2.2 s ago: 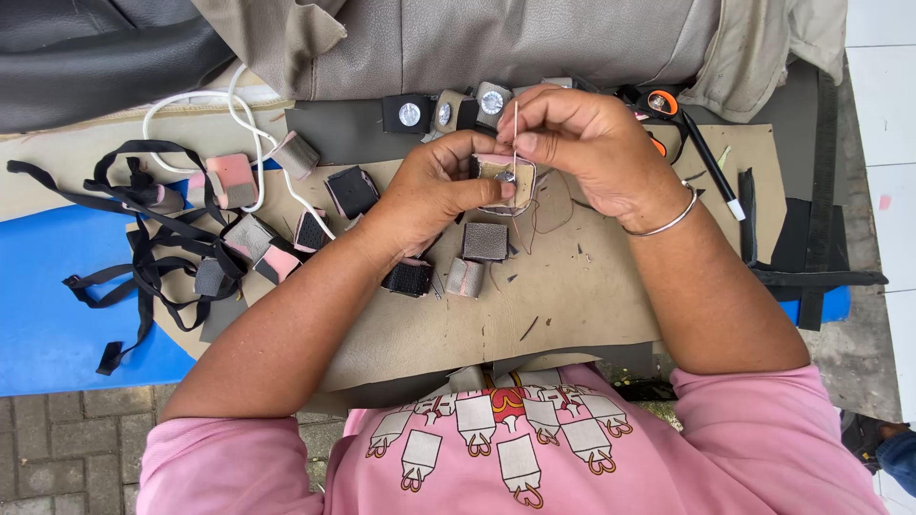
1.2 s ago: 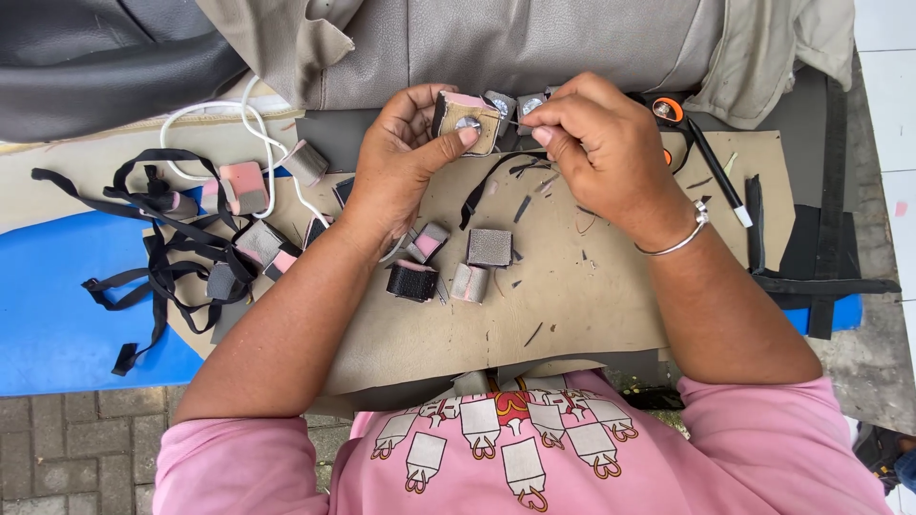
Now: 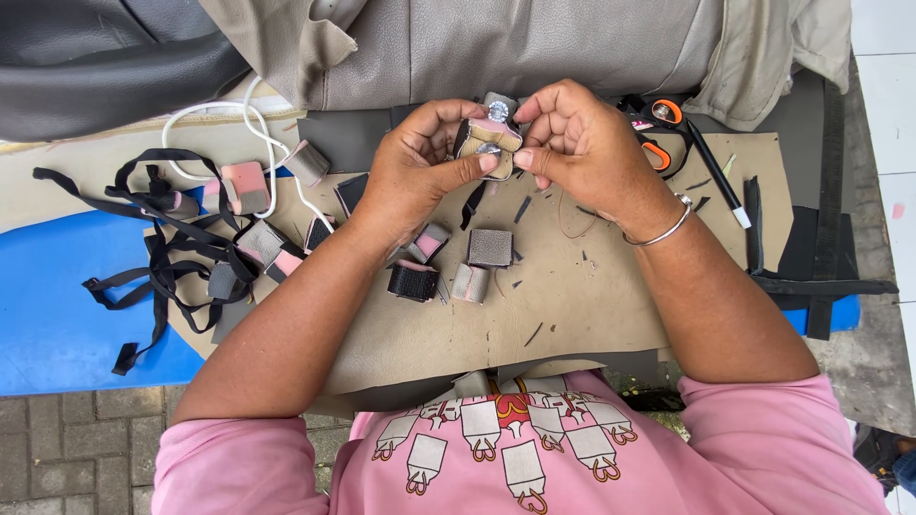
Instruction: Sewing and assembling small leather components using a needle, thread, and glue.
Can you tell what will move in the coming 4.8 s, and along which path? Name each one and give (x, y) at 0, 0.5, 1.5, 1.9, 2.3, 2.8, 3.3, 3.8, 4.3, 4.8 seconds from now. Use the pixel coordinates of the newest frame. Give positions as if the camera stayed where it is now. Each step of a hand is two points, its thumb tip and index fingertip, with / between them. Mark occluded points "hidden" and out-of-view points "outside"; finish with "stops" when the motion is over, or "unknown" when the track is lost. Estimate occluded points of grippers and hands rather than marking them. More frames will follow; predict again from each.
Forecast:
tan square leather piece with silver disc: (488, 145) (466, 128) (481, 140) (478, 134) (476, 131) (470, 149) (499, 191) (498, 188) stops
long needle with brown thread: (512, 157) (498, 134) (493, 135) (485, 127) (484, 121) (480, 145) (518, 172) (516, 172) (525, 169) (523, 141)
left hand: (494, 165)/(484, 115) (473, 136)/(455, 96) (489, 151)/(476, 109) (480, 139)/(450, 113) (477, 137)/(453, 104) (478, 150)/(471, 114) (509, 198)/(519, 159) (510, 196)/(519, 154) (511, 188)/(511, 157) (509, 189)/(507, 149)
right hand: (516, 156)/(522, 120) (528, 150)/(525, 127) (517, 142)/(519, 144) (515, 135)/(520, 137) (517, 141)/(523, 148) (523, 129)/(513, 115) (525, 145)/(535, 136) (518, 142)/(527, 138) (526, 134)/(536, 132) (524, 130)/(511, 121)

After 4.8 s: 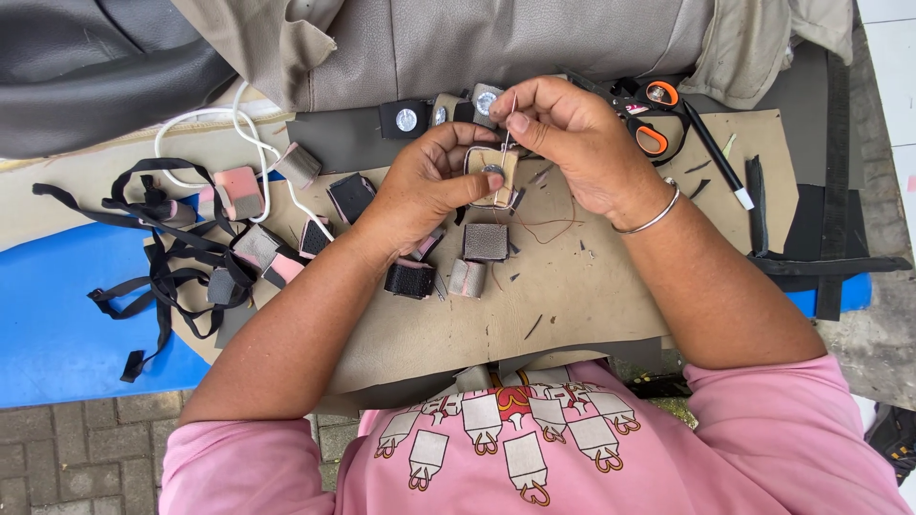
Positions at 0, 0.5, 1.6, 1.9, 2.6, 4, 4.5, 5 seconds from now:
tan square leather piece with silver disc: (491, 176) (491, 172) (478, 170) (443, 116) (450, 109) (455, 107) (384, 72) (358, 128)
long needle with brown thread: (510, 132) (514, 119) outside (630, 46) (470, 135) (485, 132) (500, 129) (507, 98)
left hand: (499, 182)/(495, 141) (500, 179)/(500, 140) (487, 178)/(481, 141) (444, 117)/(415, 97) (450, 124)/(427, 90) (453, 118)/(428, 98) (391, 81)/(352, 53) (357, 139)/(336, 103)
right hand: (510, 120)/(497, 111) (511, 126)/(520, 128) outside/(715, 3) (607, 47)/(607, 15) (492, 138)/(493, 140) (498, 143)/(503, 120) (510, 134)/(493, 110) (523, 110)/(512, 85)

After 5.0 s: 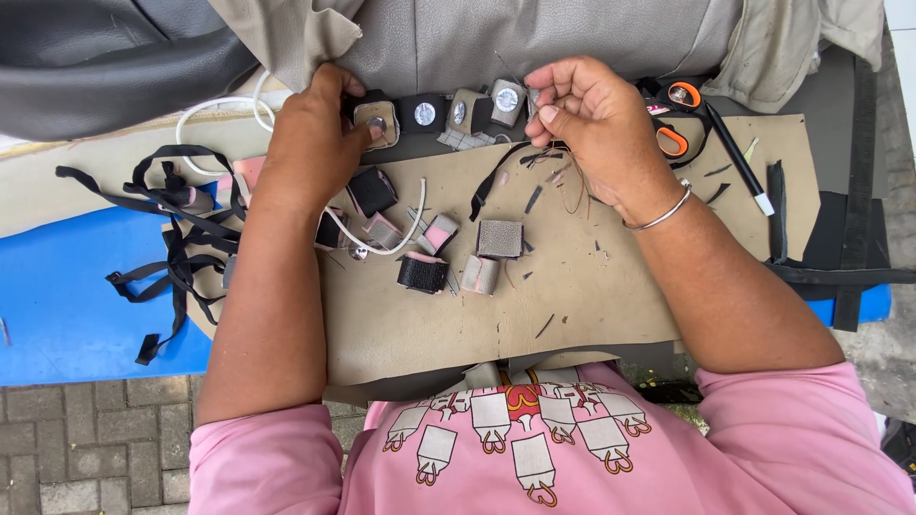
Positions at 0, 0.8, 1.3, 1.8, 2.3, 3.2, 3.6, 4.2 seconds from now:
long needle with brown thread: (527, 97) (521, 109) (524, 124) (491, 142) (487, 166) (480, 208) (479, 210) (479, 197)
dark grey textured square leather piece: (499, 239) (499, 239) (499, 239) (499, 239) (499, 239) (490, 224) (497, 221) (494, 216)
light grey folded leather piece: hidden (326, 182) (418, 182) (444, 262) stops
black and grey leather piece with pink edge: (328, 229) (328, 229) (326, 222) (325, 217) (335, 190) stops
left hand: (374, 134)/(355, 97) (337, 209)/(319, 157) (374, 173)/(396, 167) (344, 246)/(318, 200) (344, 235)/(311, 195) (369, 237)/(372, 223) (383, 237)/(378, 213) (382, 234)/(377, 217)
right hand: (542, 110)/(532, 84) (534, 122)/(522, 95) (528, 128)/(516, 107) (516, 151)/(491, 132) (457, 181)/(435, 126) (495, 233)/(476, 199) (512, 218)/(480, 201) (502, 237)/(475, 194)

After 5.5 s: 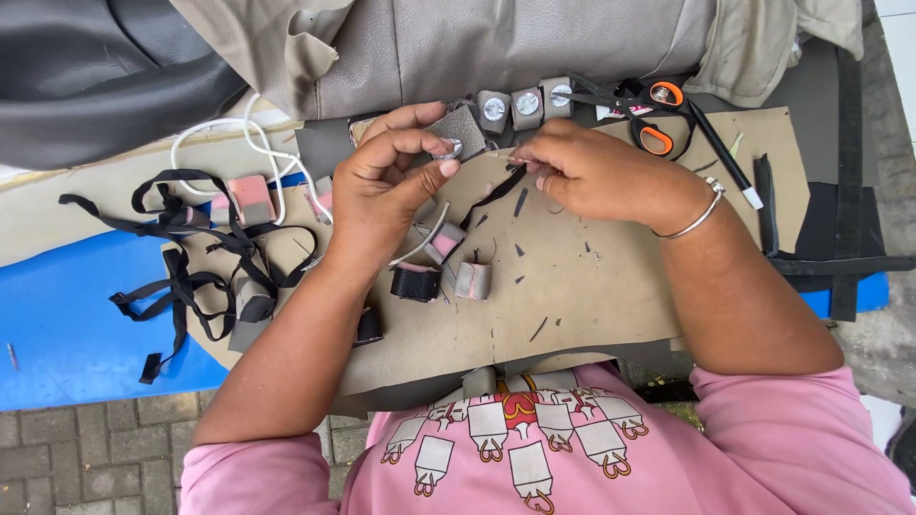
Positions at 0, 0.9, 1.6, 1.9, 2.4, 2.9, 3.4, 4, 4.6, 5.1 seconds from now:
long needle with brown thread: (515, 162) (505, 217) stops
dark grey textured square leather piece: (458, 133) (459, 157) (461, 147) (462, 145) (471, 152) (475, 145) (463, 145) (467, 150) (430, 111) (418, 120)
small silver disc: (448, 149) (471, 162) (471, 161) (470, 160) (468, 161) (479, 143) (473, 137) (477, 141) (428, 101) (416, 120)
left hand: (453, 165)/(441, 150) (470, 177)/(449, 147) (473, 176)/(452, 147) (468, 175)/(454, 149) (467, 180)/(457, 157) (486, 203)/(463, 124) (470, 177)/(455, 119) (474, 181)/(461, 124) (401, 137)/(404, 81) (412, 128)/(400, 88)
right hand: (539, 179)/(517, 162) (481, 165)/(480, 140) (479, 155)/(492, 155) (475, 151)/(489, 147) (476, 171)/(484, 131) (488, 143)/(488, 112) (486, 147)/(476, 123) (489, 135)/(487, 132) (547, 94)/(539, 93) (547, 208)/(527, 206)

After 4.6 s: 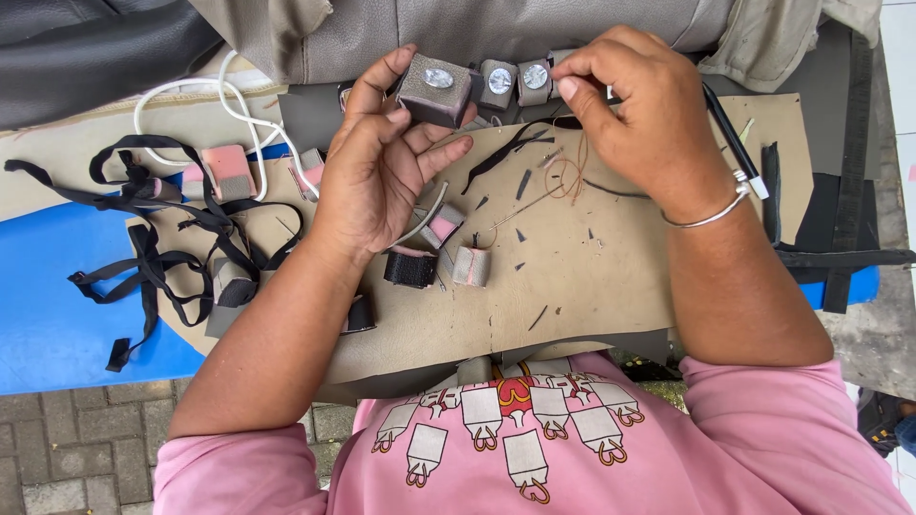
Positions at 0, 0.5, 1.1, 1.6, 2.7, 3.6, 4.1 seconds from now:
long needle with brown thread: (524, 209) (509, 213) (496, 135) (478, 119) (452, 121) (448, 110) (504, 151)
dark grey textured square leather piece: (437, 90) (423, 100) (436, 111) (440, 106) (457, 131) (455, 130) (493, 189)
small silver disc: (438, 79) (423, 100) (432, 113) (430, 96) (460, 135) (458, 135) (497, 197)
left hand: (406, 118)/(410, 56) (417, 109)/(406, 63) (426, 116)/(423, 68) (414, 100)/(423, 88) (463, 143)/(437, 101) (462, 140)/(437, 102) (505, 205)/(500, 159)
right hand: (566, 76)/(558, 75) (555, 198)/(534, 196) (524, 148)/(514, 141) (520, 135)/(505, 129) (485, 157)/(500, 152) (490, 157)/(493, 156) (500, 156)/(503, 154)

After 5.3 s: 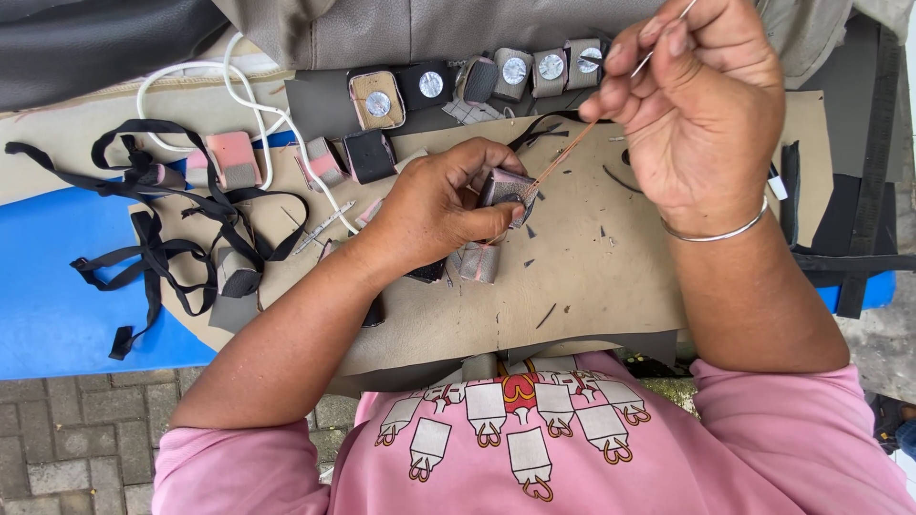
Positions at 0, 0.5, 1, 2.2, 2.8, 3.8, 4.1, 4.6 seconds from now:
long needle with brown thread: (663, 39) hidden hidden (669, 48) (669, 28) (623, 66) (612, 76) (485, 99)
dark grey textured square leather piece: (508, 196) (510, 204) (503, 196) (517, 202) (516, 240) (523, 289) (455, 111) (442, 85)
small silver disc: (511, 207) (510, 216) (504, 206) (510, 219) hidden hidden (455, 114) (441, 86)
left hand: (519, 216)/(517, 177) (519, 223)/(520, 188) (512, 212)/(511, 178) (524, 223)/(544, 169) (526, 260)/(552, 218) (527, 314)/(561, 294) (450, 114)/(450, 70) (434, 96)/(420, 45)
right hand: (665, 28)/(660, 38) outside outside (662, 65)/(647, 58) (656, 42)/(650, 43) outside (623, 62)/(606, 66) (511, 142)/(498, 135)

